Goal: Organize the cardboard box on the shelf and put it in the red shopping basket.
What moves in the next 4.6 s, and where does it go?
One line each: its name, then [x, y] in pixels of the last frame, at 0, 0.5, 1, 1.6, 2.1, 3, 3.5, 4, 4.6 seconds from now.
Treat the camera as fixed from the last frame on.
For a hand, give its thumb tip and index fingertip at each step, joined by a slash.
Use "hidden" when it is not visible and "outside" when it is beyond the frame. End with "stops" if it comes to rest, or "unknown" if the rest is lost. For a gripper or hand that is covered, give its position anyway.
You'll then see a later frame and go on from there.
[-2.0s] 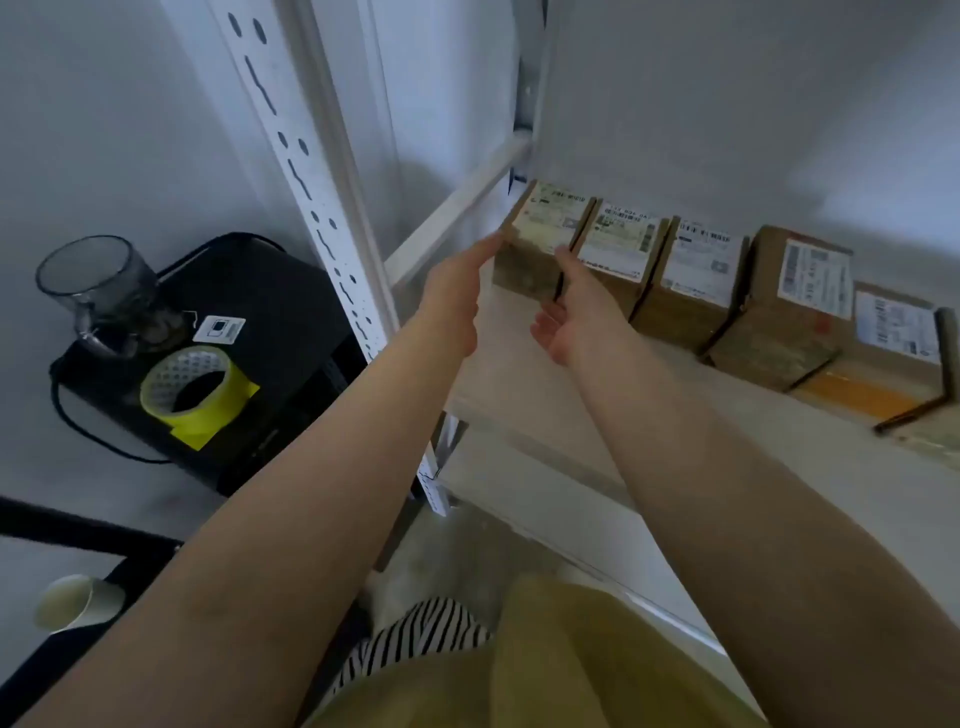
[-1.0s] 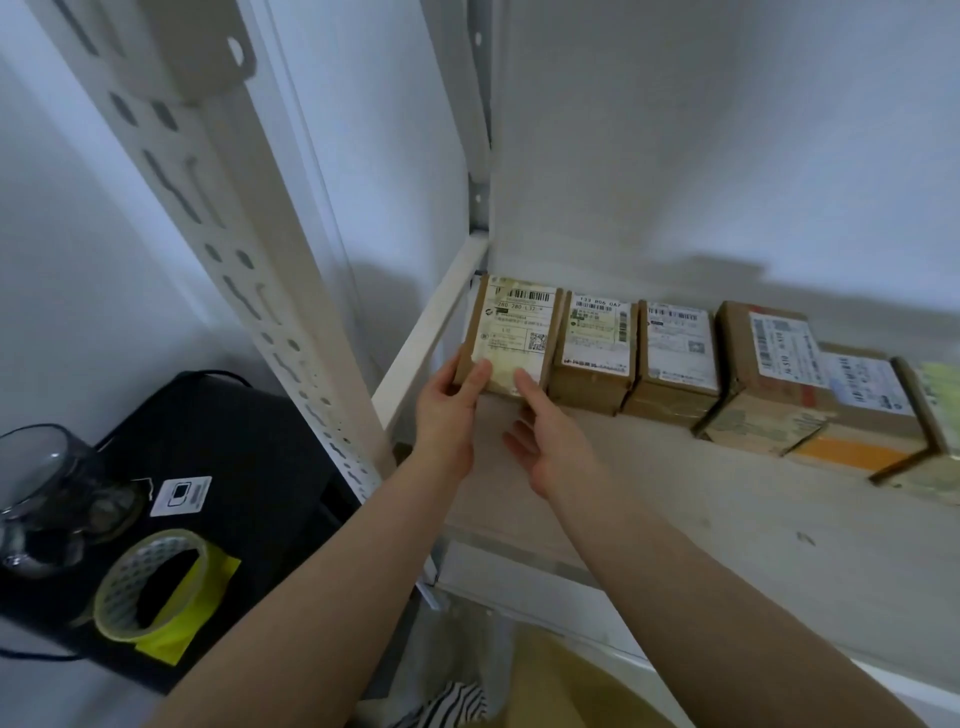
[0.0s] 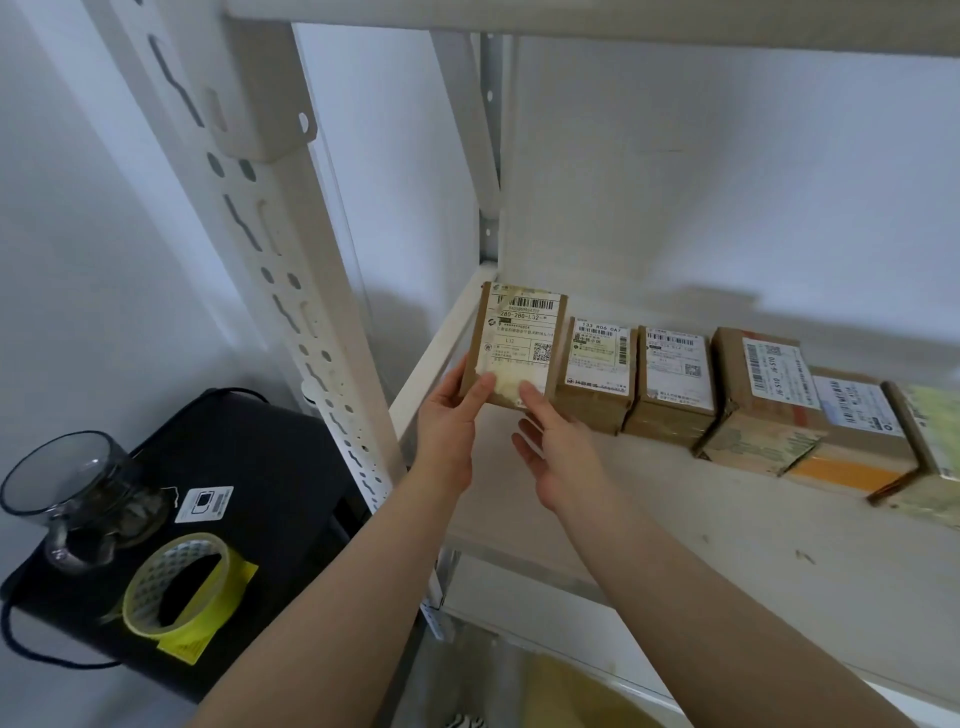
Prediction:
left hand: [501, 376]/[486, 356] [504, 361]/[498, 358] [513, 362]/[506, 362] [522, 361]/[491, 374] [609, 349]/[594, 402] [587, 409]/[562, 418] [589, 416]/[565, 419] [592, 401]/[559, 404] [596, 397]/[559, 399]
right hand: [519, 386]/[529, 391] [519, 369]/[523, 393] [525, 372]/[527, 400] [550, 374]/[546, 408] [604, 366]/[590, 404] [600, 406]/[606, 427] [618, 419]/[630, 422] [628, 406]/[641, 412] [630, 401]/[645, 407]

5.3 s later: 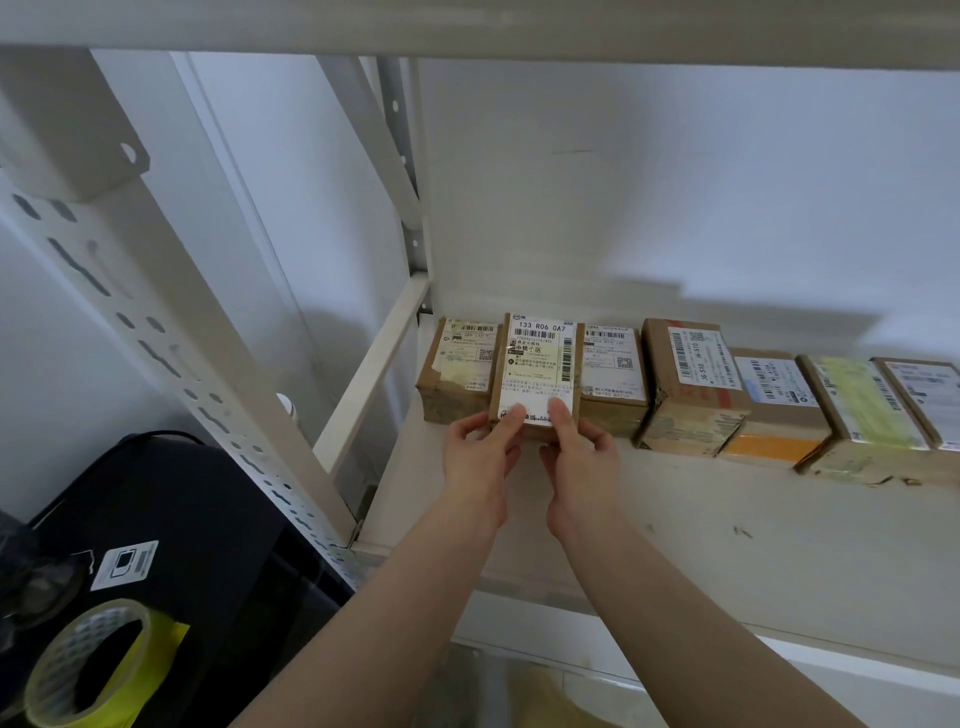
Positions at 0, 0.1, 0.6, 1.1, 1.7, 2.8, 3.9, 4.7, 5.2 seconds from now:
small cardboard box with white label: [612, 377] [612, 377] [612, 377] [612, 377] [612, 377] [607, 368] [610, 385] [611, 355] [619, 346]
left hand: [525, 410]/[498, 415] [524, 411]/[498, 416] [521, 377]/[494, 407] [515, 371]/[489, 413] [531, 379]/[523, 407] [605, 370]/[590, 415] [590, 438]/[573, 432] [620, 401]/[578, 402] [624, 395]/[593, 394]
right hand: [552, 400]/[565, 418] [548, 399]/[561, 419] [546, 384]/[552, 406] [540, 386]/[531, 416] [539, 384]/[531, 413] [611, 381]/[595, 412] [620, 422]/[624, 434] [613, 398]/[597, 404] [622, 389]/[606, 396]

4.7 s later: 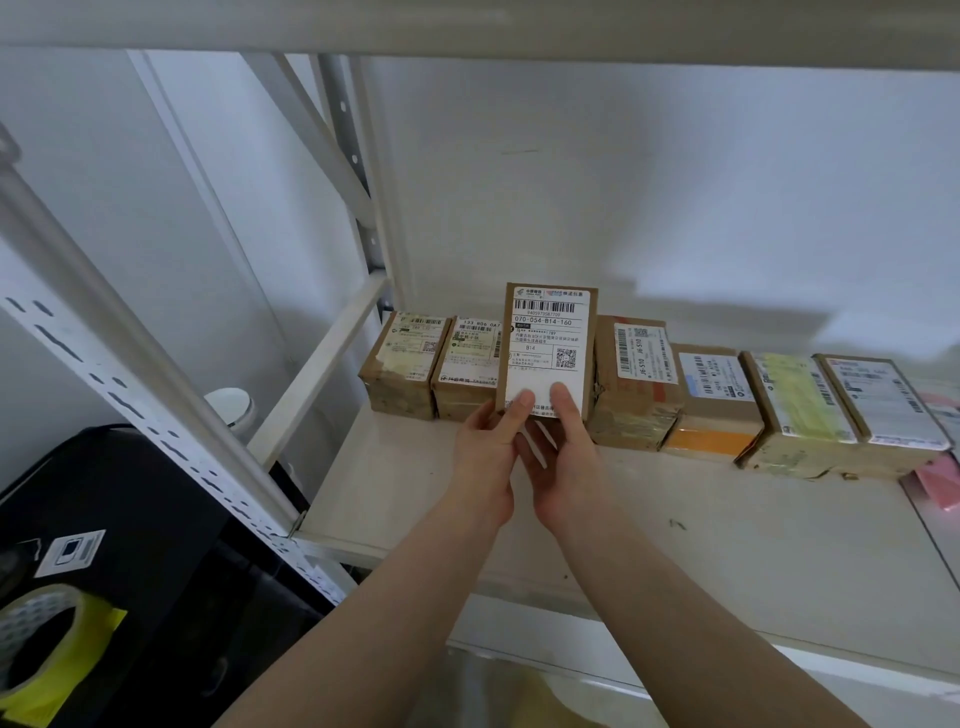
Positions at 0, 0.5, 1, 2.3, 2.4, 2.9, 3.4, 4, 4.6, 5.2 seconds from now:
cardboard box with red tape: [638, 378] [638, 378] [638, 378] [638, 378] [638, 378] [638, 378] [630, 376] [629, 367] [636, 385] [623, 424]
left hand: [544, 393]/[518, 396] [548, 386]/[530, 388] [541, 390]/[537, 405] [538, 370]/[518, 414] [538, 368]/[521, 412] [569, 377]/[550, 415] [623, 380]/[585, 422] [640, 374]/[614, 408] [628, 428]/[616, 430] [588, 439]/[569, 416]
right hand: [544, 390]/[536, 398] [551, 382]/[543, 389] [543, 387]/[530, 401] [554, 386]/[544, 424] [551, 385]/[540, 424] [582, 394]/[577, 434] [667, 381]/[659, 429] [655, 385]/[655, 419] [669, 424]/[685, 447] [720, 426]/[684, 391]

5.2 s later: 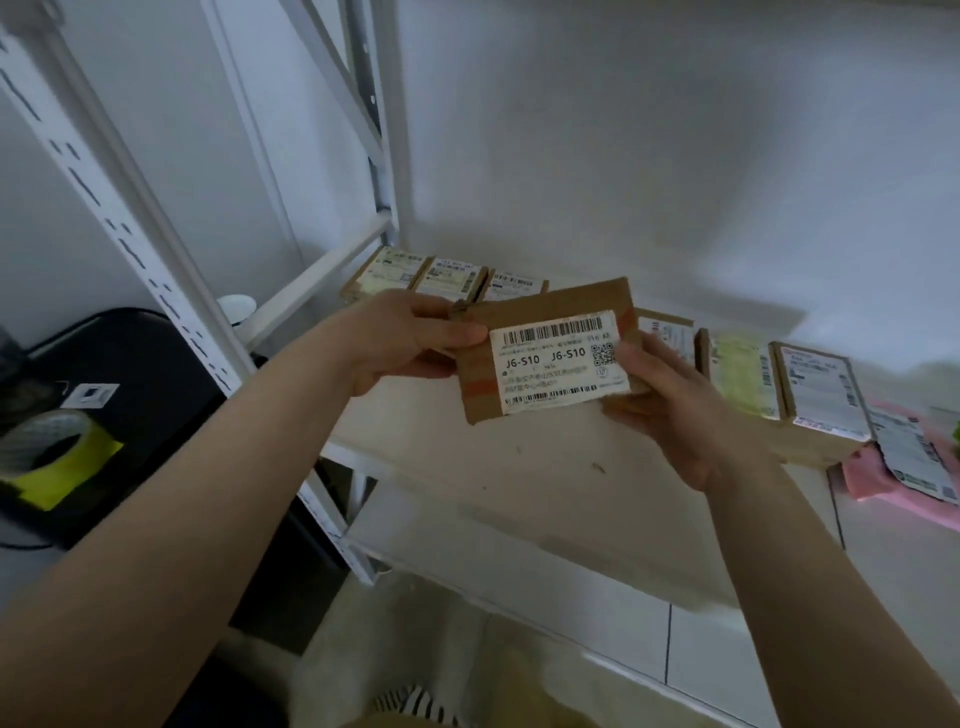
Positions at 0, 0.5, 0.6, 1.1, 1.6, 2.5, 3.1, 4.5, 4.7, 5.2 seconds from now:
cardboard box with red tape: [546, 353] [589, 388] [625, 424] outside outside hidden hidden outside outside outside
left hand: [488, 338]/[485, 327] [524, 383]/[522, 341] [554, 420]/[550, 371] outside outside unknown
right hand: [606, 348]/[602, 330] [654, 417]/[650, 381] [700, 457]/[678, 413] outside outside unknown

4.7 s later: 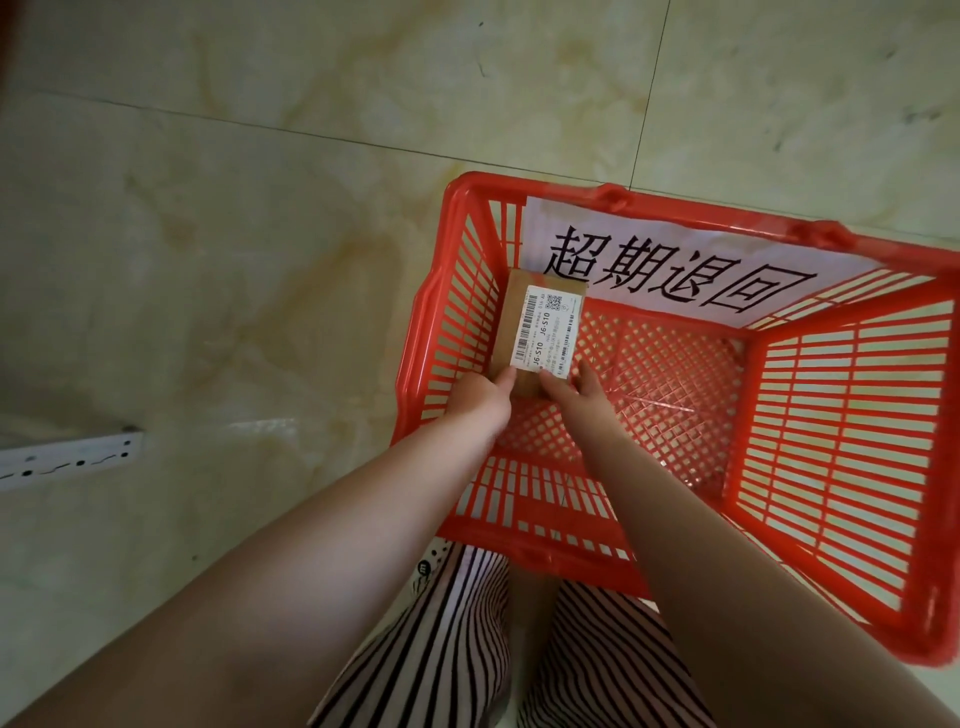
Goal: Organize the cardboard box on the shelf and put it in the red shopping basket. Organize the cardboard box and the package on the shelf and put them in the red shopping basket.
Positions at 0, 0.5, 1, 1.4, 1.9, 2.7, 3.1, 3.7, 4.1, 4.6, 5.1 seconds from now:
cardboard box with red tape: [538, 332] [446, 357] hidden hidden hidden hidden hidden hidden hidden hidden hidden
left hand: [509, 361]/[486, 384] [10, 621]/[87, 540] unknown
right hand: [539, 372]/[574, 359] [291, 537]/[271, 488] unknown

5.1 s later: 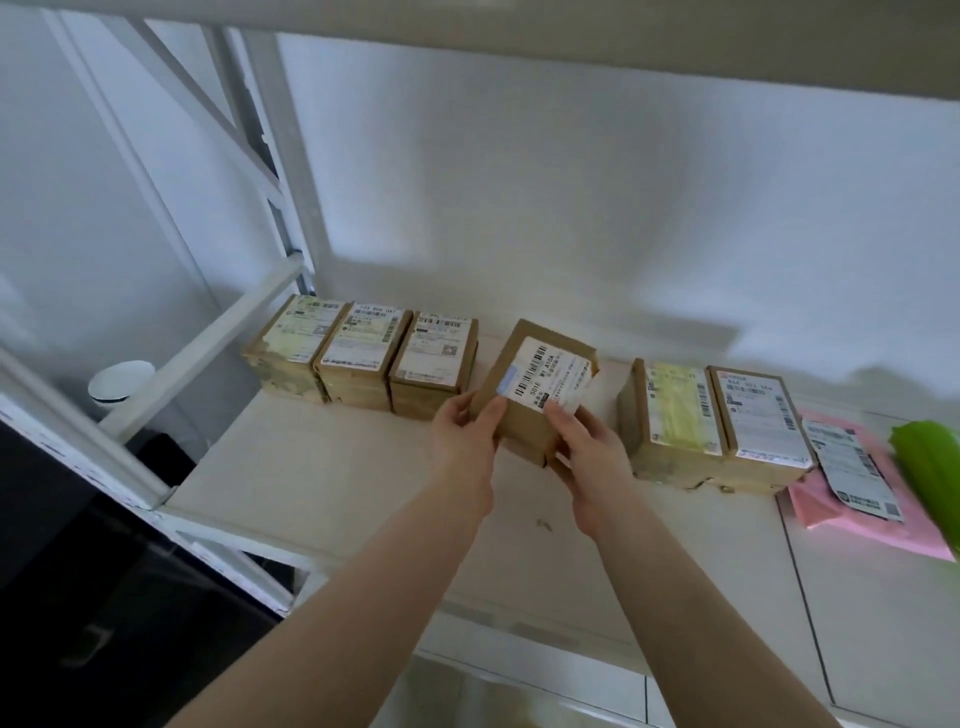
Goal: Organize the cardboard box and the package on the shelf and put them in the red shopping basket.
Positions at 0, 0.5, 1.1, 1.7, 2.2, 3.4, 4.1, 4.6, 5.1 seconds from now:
small cardboard box with orange tape: [535, 389] [509, 378] [507, 378] [505, 376] [505, 376] [505, 376] [505, 376] [505, 376] hidden
cardboard box with yellow tape over label: [674, 422] [674, 422] [674, 422] [674, 422] [671, 414] [617, 376] [633, 376] [818, 551] outside
left hand: [501, 402]/[483, 393] [494, 378]/[488, 406] [496, 380]/[483, 404] [588, 396]/[573, 430] [679, 420]/[650, 429] [609, 409]/[569, 382] [624, 419]/[589, 381] [785, 600]/[738, 518] outside
right hand: [543, 402]/[548, 397] [528, 372]/[525, 379] [525, 362]/[519, 388] [639, 435]/[608, 474] [703, 437]/[678, 460] [651, 422]/[633, 397] [666, 430]/[647, 398] [847, 654]/[817, 587] outside

